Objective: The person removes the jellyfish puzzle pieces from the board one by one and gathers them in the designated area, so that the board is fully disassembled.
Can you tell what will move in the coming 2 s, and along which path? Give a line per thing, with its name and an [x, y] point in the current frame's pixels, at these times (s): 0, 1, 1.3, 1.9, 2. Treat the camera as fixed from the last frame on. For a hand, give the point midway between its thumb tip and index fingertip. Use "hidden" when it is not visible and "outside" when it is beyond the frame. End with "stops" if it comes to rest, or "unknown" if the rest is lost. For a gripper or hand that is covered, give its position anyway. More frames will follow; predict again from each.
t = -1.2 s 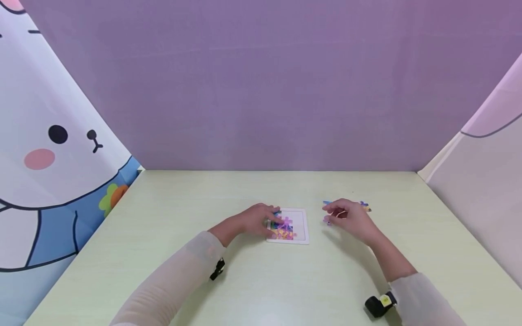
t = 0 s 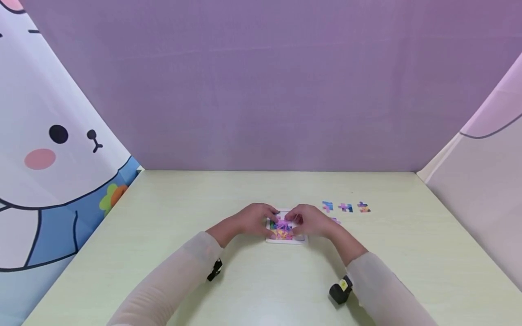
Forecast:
pink and purple tentacle puzzle piece: [285, 225] [286, 224] [287, 222] [298, 221] [300, 222]
right hand: [287, 227] [286, 224] [289, 220] [300, 220] [303, 221]

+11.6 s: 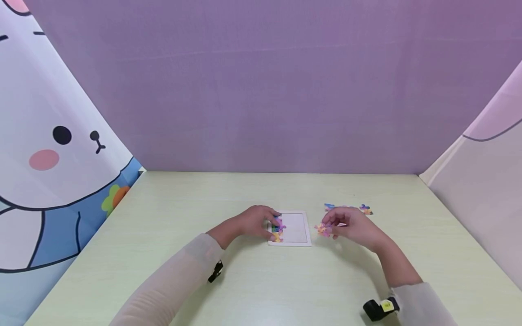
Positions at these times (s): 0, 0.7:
orange and pink puzzle piece: [325, 231] [345, 229]
right hand: [325, 229] [346, 228]

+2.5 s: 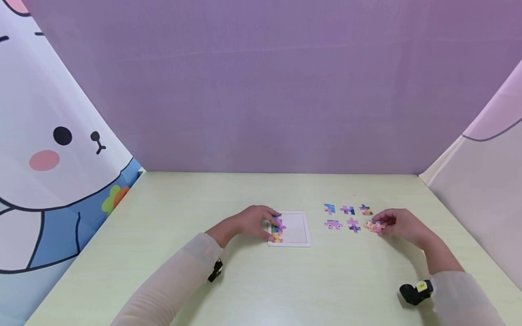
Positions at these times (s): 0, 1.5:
right hand: [375, 229] [364, 220]

